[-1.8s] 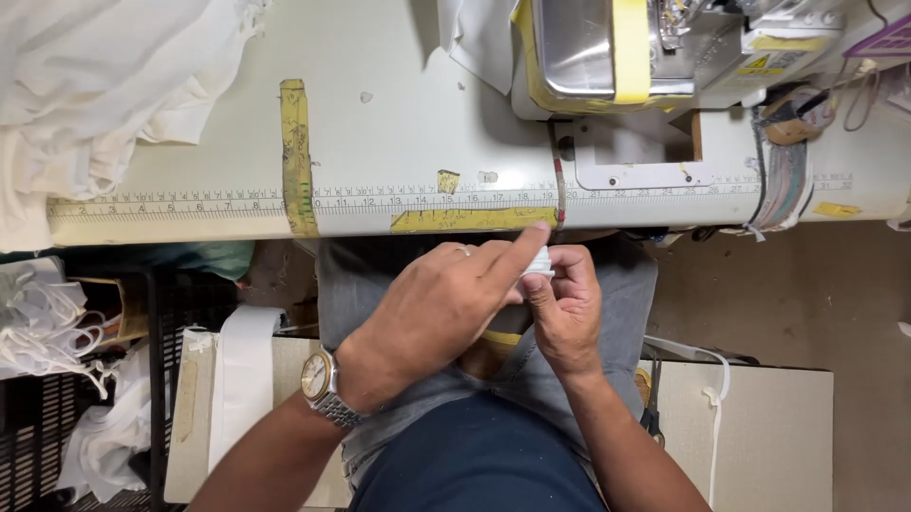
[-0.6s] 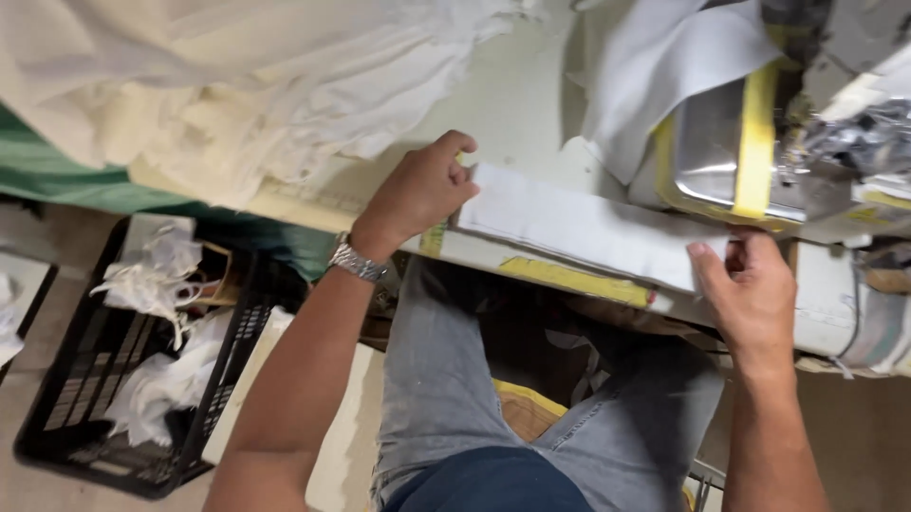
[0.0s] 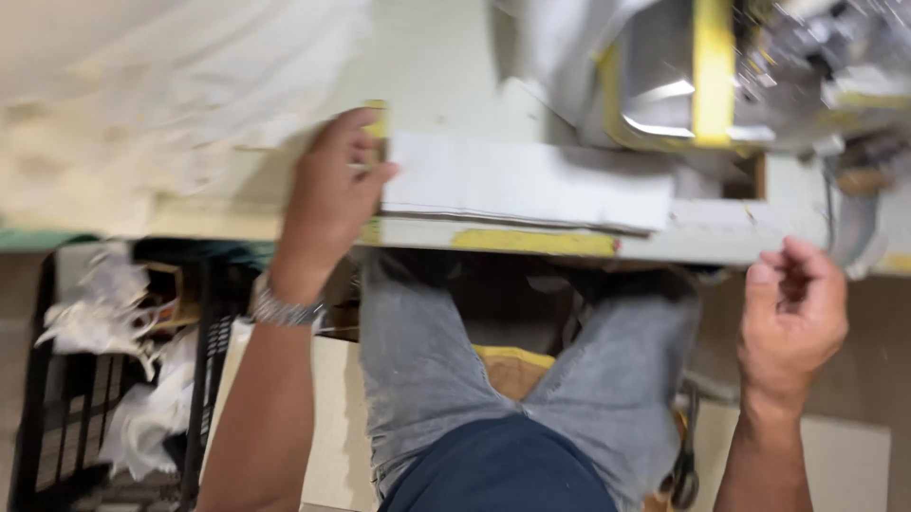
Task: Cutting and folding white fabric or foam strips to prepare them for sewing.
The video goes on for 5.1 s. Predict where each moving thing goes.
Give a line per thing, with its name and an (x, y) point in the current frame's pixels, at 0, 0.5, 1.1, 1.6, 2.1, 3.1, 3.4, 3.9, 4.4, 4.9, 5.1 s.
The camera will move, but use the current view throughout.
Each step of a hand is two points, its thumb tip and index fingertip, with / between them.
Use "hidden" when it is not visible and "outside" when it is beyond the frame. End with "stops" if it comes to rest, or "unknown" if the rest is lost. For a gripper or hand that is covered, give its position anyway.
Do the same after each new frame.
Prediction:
black-handled scissors: (686, 455) (684, 449) (732, 427) (586, 326) (585, 323) (580, 271) (580, 258) (692, 395) hidden hidden hidden
left hand: (395, 169)/(379, 115) (541, 227)/(549, 197) (547, 206)/(560, 199) (548, 207)/(561, 193) (552, 198)/(559, 198) (562, 192)/(575, 201) (566, 202)/(571, 212) (569, 220)/(574, 206) (386, 167)/(371, 154) (381, 167)/(384, 159) (398, 179)/(404, 176)
right hand: (760, 267)/(783, 247) (688, 492)/(698, 484) (696, 467)/(710, 432) (592, 376)/(561, 333) (587, 372)/(563, 323) (566, 309)/(553, 277) (567, 302)/(552, 265) (669, 404)/(691, 367) unknown

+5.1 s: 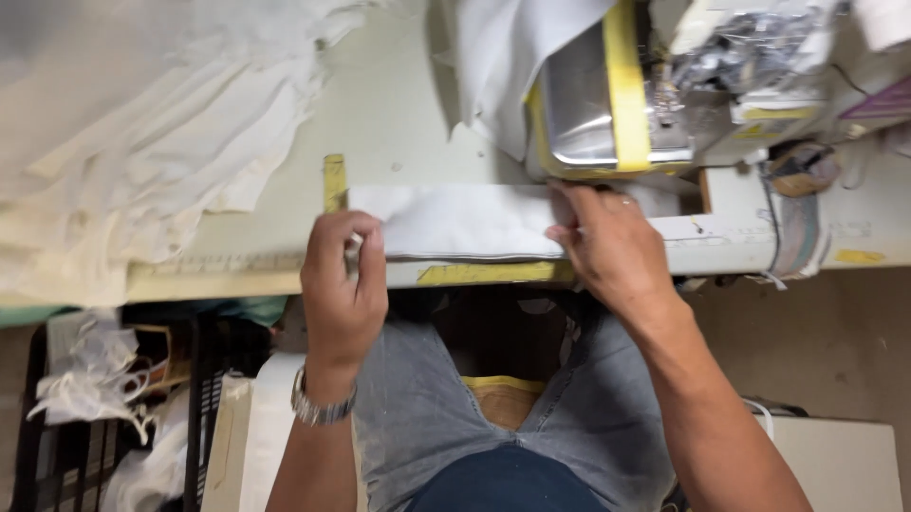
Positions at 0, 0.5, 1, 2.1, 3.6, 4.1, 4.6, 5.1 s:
white fabric strip: (477, 220) (629, 147) (639, 139) outside stops
white fabric strip: hidden hidden hidden hidden (516, 229) (621, 151) (637, 137) (578, 57)
left hand: (373, 226)/(378, 223) (505, 88)/(529, 60) (643, 136)/(652, 124) outside (485, 293)/(496, 285) (619, 132)/(638, 113) (648, 130)/(656, 119) (637, 70)/(639, 59)
right hand: (557, 231)/(560, 193) (706, 169)/(715, 157) (733, 145)/(744, 125) (628, 210)/(621, 201) (555, 223)/(558, 188) (687, 175)/(694, 161) (731, 146)/(748, 128) (699, 153)/(744, 144)

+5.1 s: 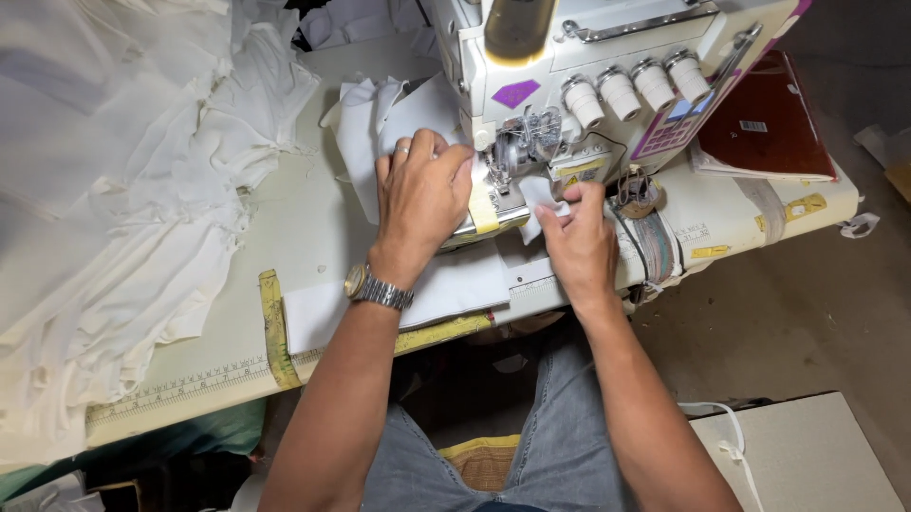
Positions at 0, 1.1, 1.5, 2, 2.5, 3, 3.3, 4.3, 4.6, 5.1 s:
white fabric strip: (434, 164) (412, 123) (412, 123) (412, 123) (412, 123) (412, 123) (412, 123) hidden hidden hidden
white fabric strip: hidden hidden (407, 293) (425, 226) (485, 221) (472, 200) (425, 147) (415, 120) stops
left hand: (466, 167)/(467, 158) (286, 327)/(270, 315) (285, 323)/(286, 316) (286, 201)/(294, 199) (488, 222)/(490, 214) (475, 198)/(477, 188) (463, 148)/(462, 149) (284, 336)/(280, 330) (282, 330)/(277, 320) (383, 327)/(385, 327)
right hand: (544, 210)/(571, 195) (464, 291)/(470, 279) (456, 291)/(464, 277) (528, 257)/(531, 233) (548, 226)/(564, 189) (545, 200)/(568, 181) (551, 226)/(571, 202) (462, 298)/(466, 286) (461, 297)/(465, 283) (483, 294)/(474, 273)

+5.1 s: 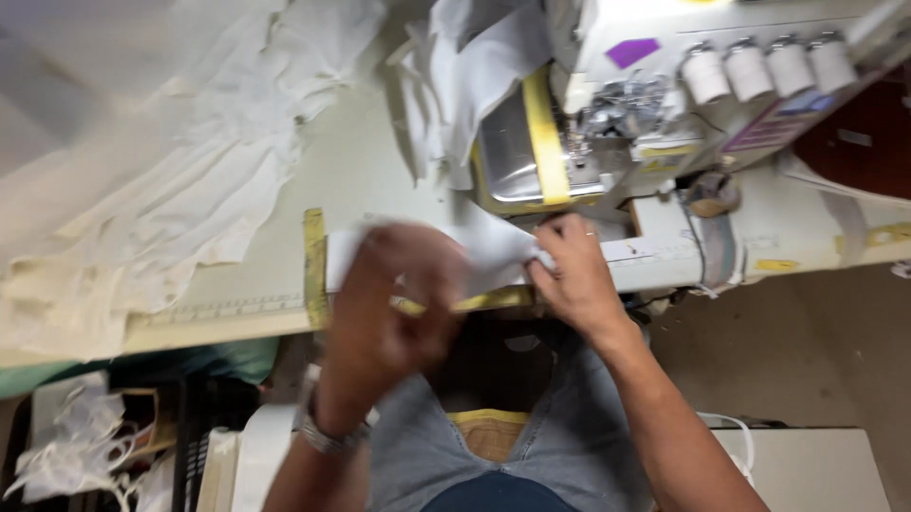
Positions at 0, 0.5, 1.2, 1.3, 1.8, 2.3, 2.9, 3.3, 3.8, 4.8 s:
white fabric strip: (487, 249) (552, 201) (517, 146) (506, 131) (504, 66) (494, 86) stops
white fabric strip: hidden hidden hidden hidden hidden hidden hidden (442, 255) (531, 183) (526, 139)
left hand: (456, 275)/(456, 276) (569, 198)/(579, 183) (552, 144)/(554, 135) (547, 125)/(546, 123) (505, 95)/(508, 64) (350, 263)/(330, 240) (335, 265)/(328, 262) (366, 276)/(373, 271) (437, 139)/(449, 119) (556, 146)/(558, 135)
right hand: (535, 264)/(530, 242) (618, 207)/(627, 188) (619, 172)/(649, 166) (616, 184)/(649, 176) (629, 283)/(644, 264) (581, 270)/(583, 258) (511, 265)/(516, 253) (509, 271)/(507, 239) (608, 215)/(615, 201) (620, 174)/(650, 168)

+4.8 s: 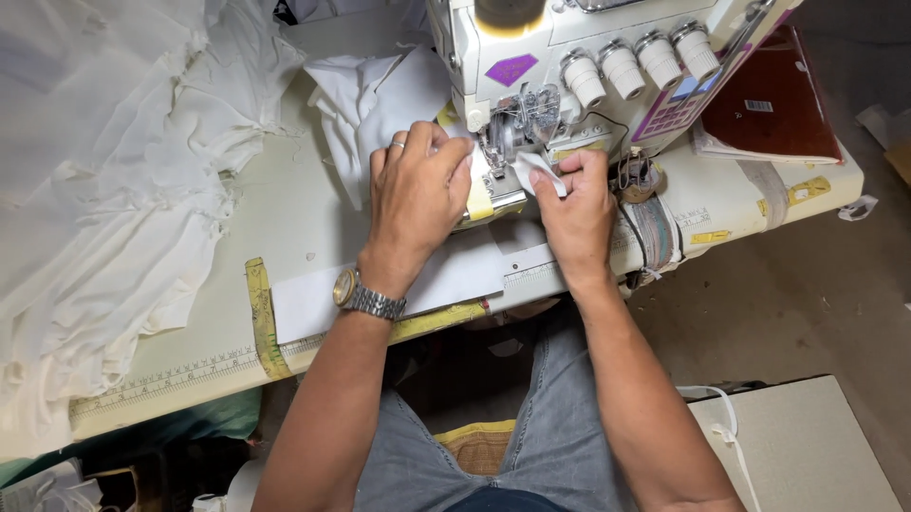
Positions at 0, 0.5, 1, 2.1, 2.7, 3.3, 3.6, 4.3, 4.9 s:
white fabric strip: (441, 159) (401, 73) (403, 99) (403, 99) (403, 99) hidden hidden hidden hidden
white fabric strip: hidden hidden hidden (476, 209) (475, 191) (405, 74) (405, 100) (391, 114) (391, 114)
left hand: (466, 164)/(468, 153) (417, 90)/(418, 64) (276, 317)/(263, 313) (478, 223)/(491, 196) (477, 190)/(480, 178) (430, 86)/(433, 75) (376, 120)/(363, 82) (280, 314)/(261, 306) (281, 313)/(278, 307)
right hand: (540, 178)/(567, 168) (496, 251)/(492, 247) (455, 279)/(458, 267) (535, 203)/(538, 185) (550, 181)/(564, 166) (536, 230)/(544, 212) (461, 273)/(464, 267) (453, 279)/(459, 267) (452, 279)/(456, 264)

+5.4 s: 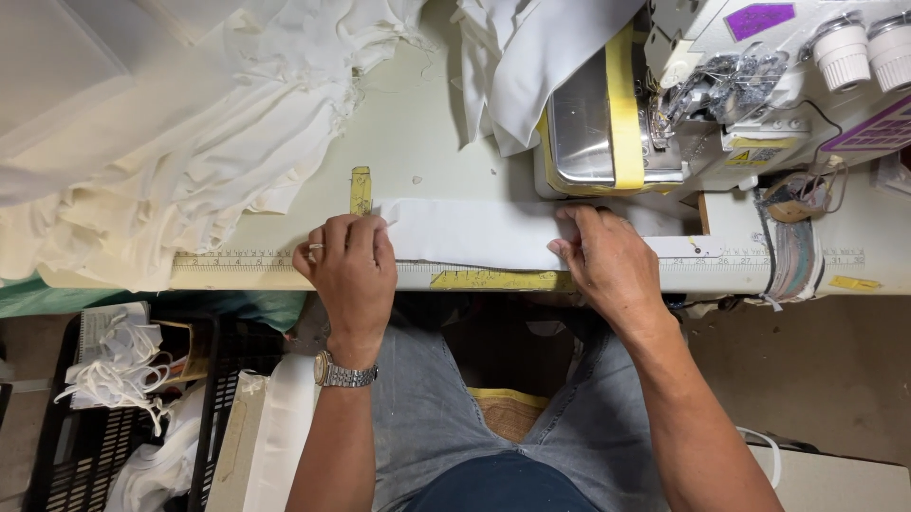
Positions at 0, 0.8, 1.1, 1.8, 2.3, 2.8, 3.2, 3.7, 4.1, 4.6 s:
white fabric strip: (495, 232) (499, 234) (547, 283) (617, 185) (624, 163) (585, 107) outside (568, 62) stops
white fabric strip: hidden hidden hidden hidden hidden hidden hidden hidden (496, 234) (525, 258)
left hand: (379, 230)/(381, 225) (414, 245)/(417, 242) (485, 343)/(500, 346) (629, 181)/(645, 168) (634, 158)/(643, 148) (623, 121)/(626, 116) (616, 29)/(622, 18) (369, 224)/(354, 212) (379, 225)/(375, 220) (444, 296)/(444, 293)
right hand: (557, 244)/(567, 219) (559, 244)/(567, 217) (568, 255)/(565, 209) (681, 194)/(709, 163) (715, 166)/(745, 152) (696, 158)/(740, 156) (628, 224)/(623, 219) (561, 251)/(567, 241) (561, 248)/(567, 238) (574, 247)/(580, 230)

